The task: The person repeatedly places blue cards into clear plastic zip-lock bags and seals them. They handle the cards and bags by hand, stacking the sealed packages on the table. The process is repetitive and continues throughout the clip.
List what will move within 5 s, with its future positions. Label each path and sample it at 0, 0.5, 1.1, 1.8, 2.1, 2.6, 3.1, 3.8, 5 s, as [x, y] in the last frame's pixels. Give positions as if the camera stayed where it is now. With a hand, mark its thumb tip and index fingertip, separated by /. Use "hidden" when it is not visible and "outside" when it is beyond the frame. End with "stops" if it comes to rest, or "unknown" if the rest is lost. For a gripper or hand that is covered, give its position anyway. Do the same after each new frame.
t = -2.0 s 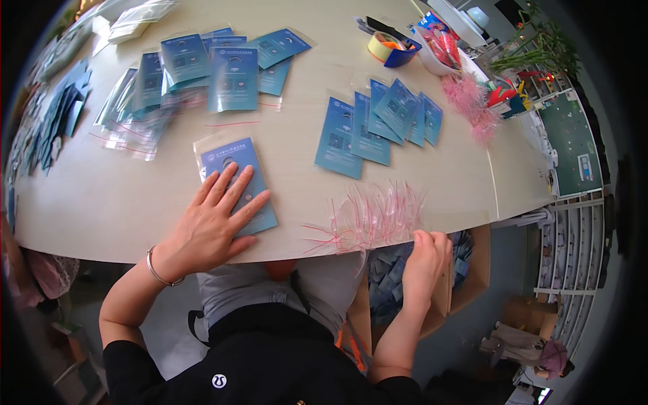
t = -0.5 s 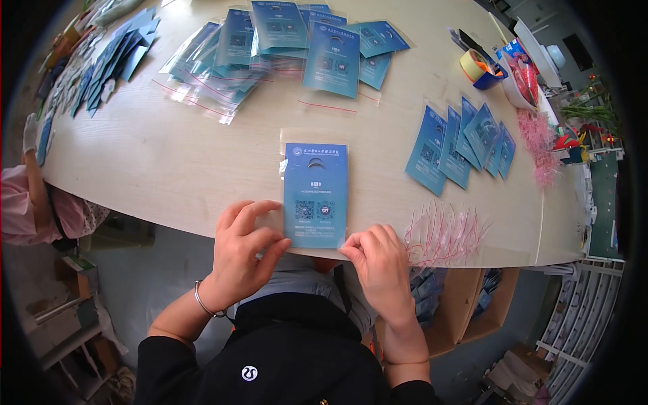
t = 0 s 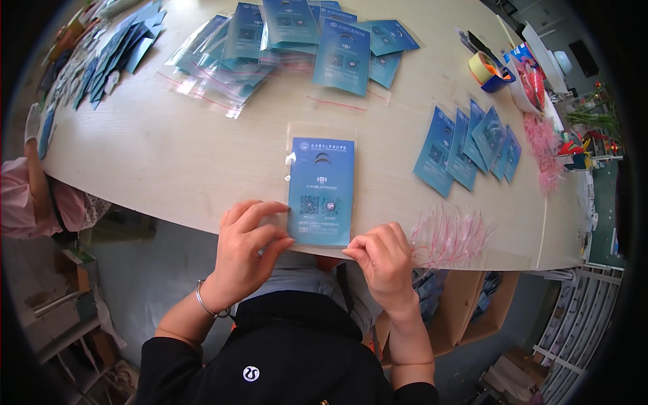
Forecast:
blue card in clear bag: [321, 191] [323, 193] [323, 189] [391, 156] [427, 141] [442, 148] [451, 149] stops
blue card in clear bag: [342, 58] [342, 58] [342, 58] [342, 58] [369, 60] [337, 115] [315, 159] [315, 157] [326, 194]
thin red and clear backing strip: [338, 104] [338, 104] [338, 104] [338, 104] [346, 130] [359, 172] [339, 222] [486, 248] hidden
left hand: [284, 242]/[279, 239] [281, 237]/[275, 238] [283, 234]/[289, 230] [292, 143]/[328, 117] [335, 103]/[355, 89] [321, 168]/[349, 156] [319, 220]/[347, 182] [309, 215]/[341, 176] [288, 251]/[279, 240]
right hand: [344, 249]/[359, 247] [343, 244]/[357, 244] [350, 239]/[361, 238] [387, 214]/[399, 190] [412, 195]/[431, 174] [422, 198]/[438, 178] [357, 226]/[362, 215] [475, 262]/[476, 265] [343, 249]/[351, 246]

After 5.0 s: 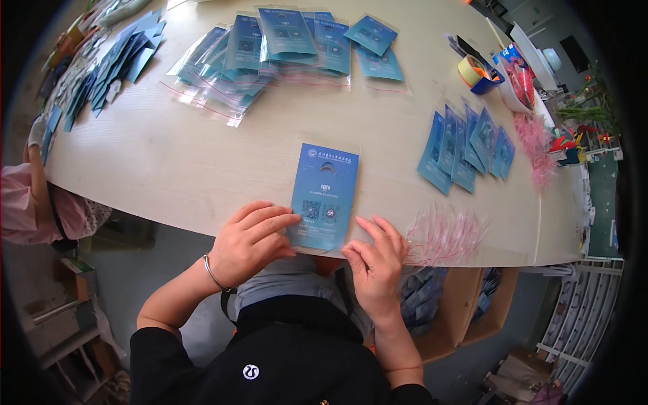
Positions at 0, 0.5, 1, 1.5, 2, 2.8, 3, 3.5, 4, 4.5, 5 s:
blue card in clear bag: [324, 197] [331, 199] [333, 199] [336, 200] [334, 195] [444, 148] stops
blue card in clear bag: [379, 62] [379, 62] [379, 62] [379, 62] [379, 62] [382, 71] [363, 141] [335, 169] [327, 166] [324, 165] [322, 187]
thin red and clear backing strip: [388, 91] [388, 91] [388, 91] [388, 91] [388, 91] [354, 171] [343, 195] [328, 233] [330, 228] [432, 272] [446, 242]
left hand: [288, 255]/[280, 243] [289, 245]/[284, 234] [292, 242]/[281, 236] [292, 237]/[283, 225] [291, 261]/[318, 241] [364, 107]/[363, 102] [321, 184]/[325, 175] [328, 229]/[342, 196] [324, 216]/[351, 183] [313, 216]/[346, 182] [308, 240]/[344, 206]
right hand: [342, 250]/[349, 248] [346, 249]/[355, 254] [347, 251]/[356, 256] [351, 250]/[358, 246] [337, 264]/[335, 236] [405, 206]/[432, 179] [386, 229]/[392, 207] [356, 232]/[361, 230] [355, 234]/[363, 226] [436, 271]/[441, 272] [433, 265]/[439, 254]

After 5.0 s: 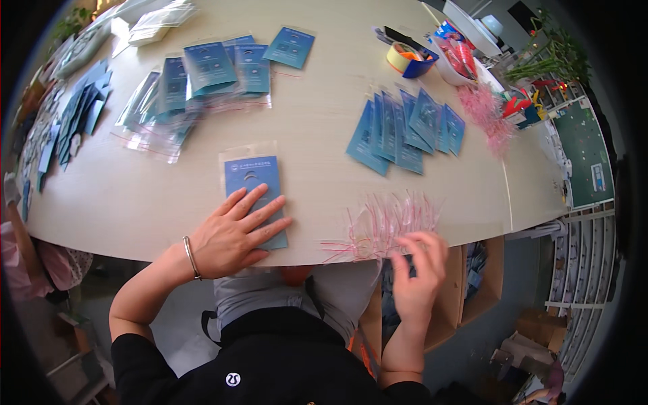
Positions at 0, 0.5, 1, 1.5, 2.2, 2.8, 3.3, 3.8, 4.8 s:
blue card in clear bag: [256, 202] [256, 215] [263, 213] [264, 216] [261, 215] [357, 128] [357, 135] stops
blue card in clear bag: [290, 48] [290, 48] [290, 48] [290, 48] [290, 48] [300, 53] [245, 183] [241, 193] [243, 192]
thin red and clear backing strip: [285, 74] hidden hidden hidden hidden hidden hidden [276, 241] [445, 227]
left hand: [261, 254]/[286, 217] [249, 284]/[259, 246] [245, 268]/[234, 259] [244, 265]/[234, 259] [249, 282]/[272, 263] [317, 103]/[307, 71] [258, 254]/[272, 218] [268, 243]/[280, 198] [256, 242]/[273, 197]
right hand: [388, 257]/[391, 244] [293, 267]/[294, 260] [295, 262]/[302, 259] [298, 259]/[308, 260] [290, 273]/[285, 252] [351, 178]/[375, 154] [287, 233]/[272, 207] [307, 235]/[306, 224] [444, 242]/[446, 245]

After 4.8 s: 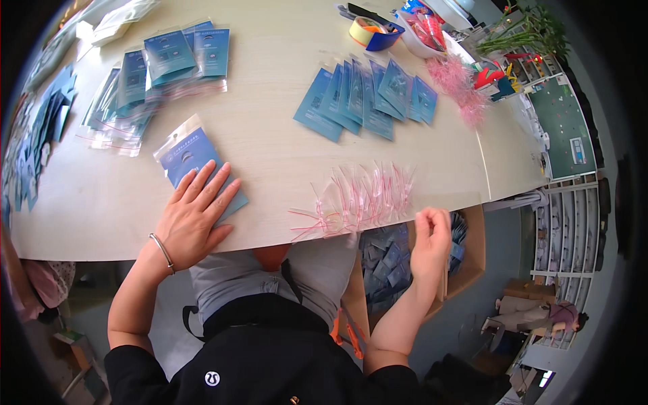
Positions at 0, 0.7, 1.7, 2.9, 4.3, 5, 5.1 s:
blue card in clear bag: [204, 176] [219, 201] [222, 200] [220, 193] [311, 115] stops
blue card in clear bag: [169, 54] [169, 54] [169, 54] [169, 54] [217, 167] [220, 179] [221, 181]
thin red and clear backing strip: hidden hidden hidden hidden [249, 222] [427, 186] [423, 181]
left hand: [223, 228]/[235, 180] [229, 259]/[248, 207] [211, 255]/[197, 247] [198, 245]/[220, 230] [235, 222]/[248, 187] unknown
right hand: [417, 213]/[420, 216] [263, 248]/[254, 238] [260, 243]/[268, 244] [250, 259]/[233, 232] [275, 215]/[271, 203] [427, 204]/[428, 207] [424, 200]/[428, 202]

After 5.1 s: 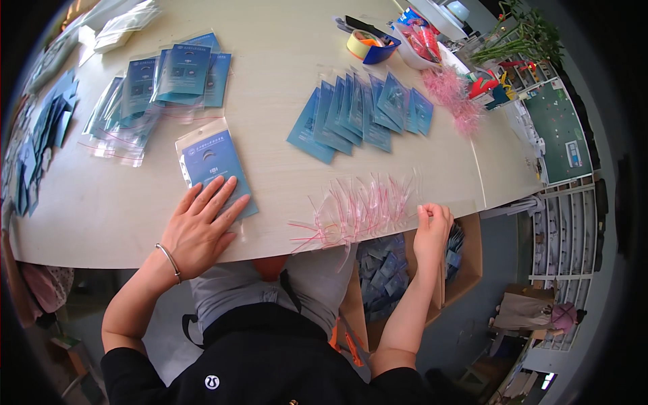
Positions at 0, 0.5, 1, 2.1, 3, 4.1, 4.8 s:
blue card in clear bag: [217, 194] [219, 203] [220, 210] [215, 207] [215, 205] [306, 126] [306, 126]
blue card in clear bag: [216, 80] [216, 80] [216, 80] [216, 80] [216, 80] [217, 84] [213, 182]
right hand: [419, 208]/[422, 210] [279, 261]/[271, 249] [260, 260]/[263, 254] [262, 257]/[265, 247] [258, 248]/[253, 237] [208, 152]/[219, 118] [281, 235]/[276, 224]

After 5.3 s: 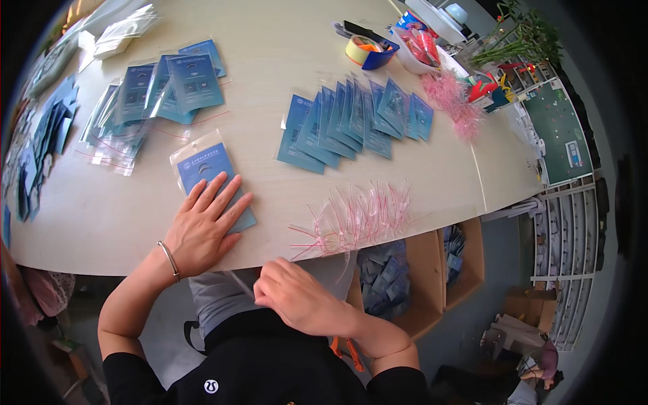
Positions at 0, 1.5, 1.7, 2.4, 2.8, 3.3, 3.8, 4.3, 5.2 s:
blue card in clear bag: [217, 189] [218, 221] [219, 219] [215, 217] [214, 216] [279, 146] [292, 138] stops
blue card in clear bag: [195, 82] [195, 82] [195, 82] [195, 82] [195, 82] [195, 82] [207, 181] stops
thin red and clear backing strip: [193, 123] [193, 123] [193, 123] [193, 123] [193, 123] [193, 123] [230, 233] [242, 238] [415, 210]
left hand: [235, 236]/[247, 195] [216, 281]/[206, 271] [211, 270]/[202, 267] [204, 265]/[200, 252] [229, 279]/[237, 249] [164, 168]/[177, 131] [212, 237]/[223, 211] [239, 230]/[249, 204] [231, 243]/[245, 202]
right hand: [258, 302]/[265, 298] [262, 264]/[266, 257] [261, 262]/[266, 256] [259, 253]/[271, 252] [263, 255]/[264, 240] [274, 210]/[306, 171] [275, 241]/[269, 222] [264, 238]/[265, 228] [416, 228]/[415, 232]

